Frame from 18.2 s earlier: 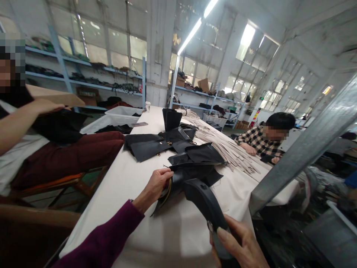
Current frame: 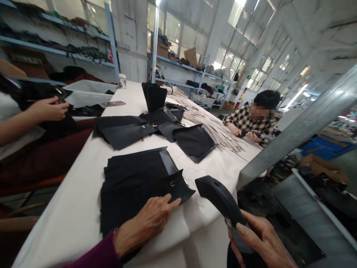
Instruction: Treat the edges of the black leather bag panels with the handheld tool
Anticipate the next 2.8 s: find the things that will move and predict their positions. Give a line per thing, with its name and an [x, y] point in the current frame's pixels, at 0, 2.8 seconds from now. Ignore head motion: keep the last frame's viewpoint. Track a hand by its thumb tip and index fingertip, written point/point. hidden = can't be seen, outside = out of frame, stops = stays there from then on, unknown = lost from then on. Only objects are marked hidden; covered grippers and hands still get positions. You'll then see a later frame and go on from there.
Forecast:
black handheld edge tool: [222, 203] [208, 223]
right hand: [234, 222]/[229, 233] [218, 243]/[212, 234]

